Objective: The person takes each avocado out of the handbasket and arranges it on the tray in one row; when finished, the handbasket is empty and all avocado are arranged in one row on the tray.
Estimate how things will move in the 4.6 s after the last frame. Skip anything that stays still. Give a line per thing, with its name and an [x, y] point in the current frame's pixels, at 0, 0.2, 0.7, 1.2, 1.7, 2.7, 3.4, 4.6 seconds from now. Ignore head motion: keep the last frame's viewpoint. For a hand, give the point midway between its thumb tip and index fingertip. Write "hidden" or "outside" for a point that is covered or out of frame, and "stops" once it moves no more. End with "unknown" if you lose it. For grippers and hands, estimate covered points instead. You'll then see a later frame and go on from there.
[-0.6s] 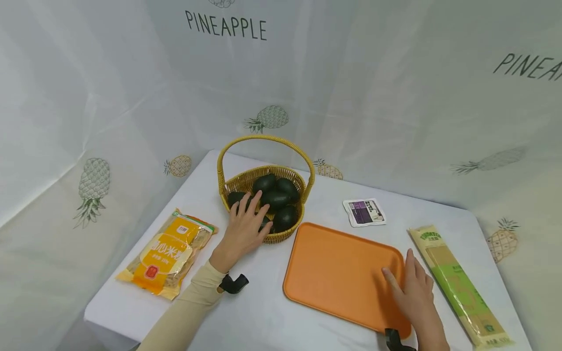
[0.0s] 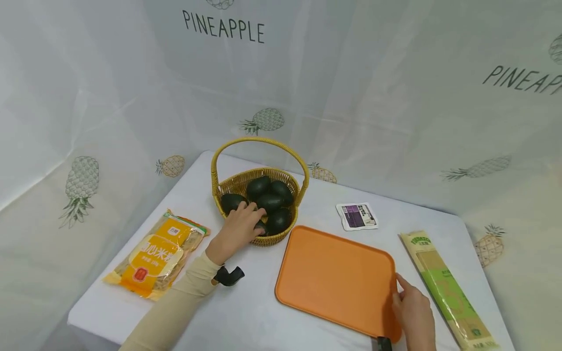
dark green avocado: [256, 229] [256, 229] [257, 225] [266, 219] [274, 219] [288, 220] [295, 224] [307, 227]
left hand: [265, 226] [260, 228] [261, 229] [270, 220] [278, 222] [294, 223] [301, 227] [313, 231]

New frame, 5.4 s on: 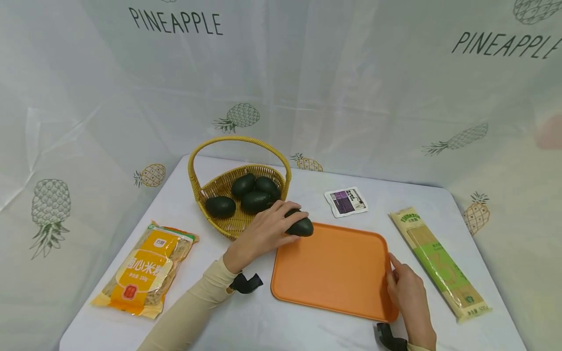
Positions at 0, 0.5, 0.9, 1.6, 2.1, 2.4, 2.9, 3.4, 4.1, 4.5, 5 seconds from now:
dark green avocado: [299, 225] [301, 227] [300, 222] [302, 232] stops
left hand: [305, 229] [314, 231] [316, 235] [314, 239] [308, 246] [307, 247] [305, 244] stops

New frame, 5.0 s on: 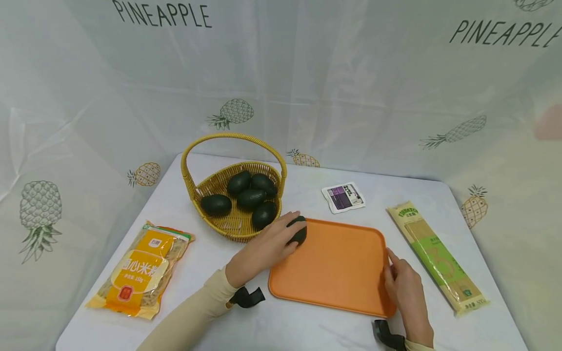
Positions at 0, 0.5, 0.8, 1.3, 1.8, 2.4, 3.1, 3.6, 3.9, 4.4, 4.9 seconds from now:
left hand: [302, 237] [291, 230] [284, 224] [269, 219] [268, 220] [269, 218] [268, 218] [266, 214] stops

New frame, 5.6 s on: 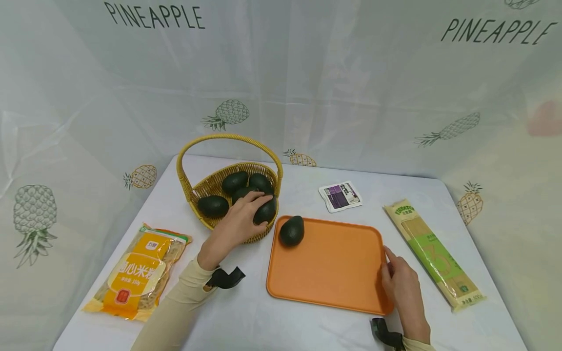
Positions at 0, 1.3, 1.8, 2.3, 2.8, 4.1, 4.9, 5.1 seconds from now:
dark green avocado: [264, 212] [274, 211] [280, 212] [286, 214] [290, 217] [299, 221] [306, 225] [309, 226]
left hand: [270, 211] [279, 216] [285, 217] [291, 219] [296, 222] [306, 225] [314, 229] [316, 231]

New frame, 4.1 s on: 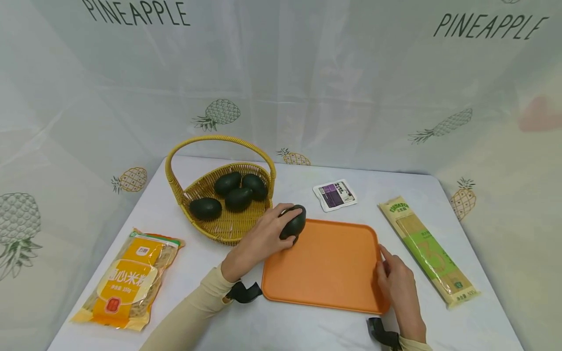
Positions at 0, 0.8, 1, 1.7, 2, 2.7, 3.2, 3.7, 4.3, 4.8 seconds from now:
dark green avocado: [293, 222] [300, 226] [303, 227] [308, 231] [311, 232] [315, 235] [315, 235] [314, 233] [316, 234] [319, 235]
left hand: [300, 226] [308, 230] [310, 232] [317, 236] [320, 237] [323, 241] stops

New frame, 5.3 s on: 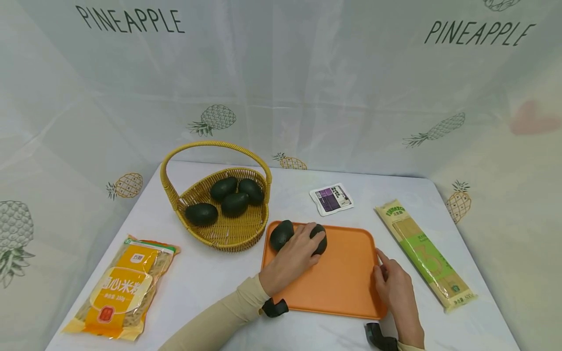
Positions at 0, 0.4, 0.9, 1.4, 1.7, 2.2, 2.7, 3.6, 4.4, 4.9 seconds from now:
left hand: [326, 247] [325, 248] [325, 249] [325, 249] [325, 249] [323, 244] [310, 238] [284, 226] [260, 220] [247, 215]

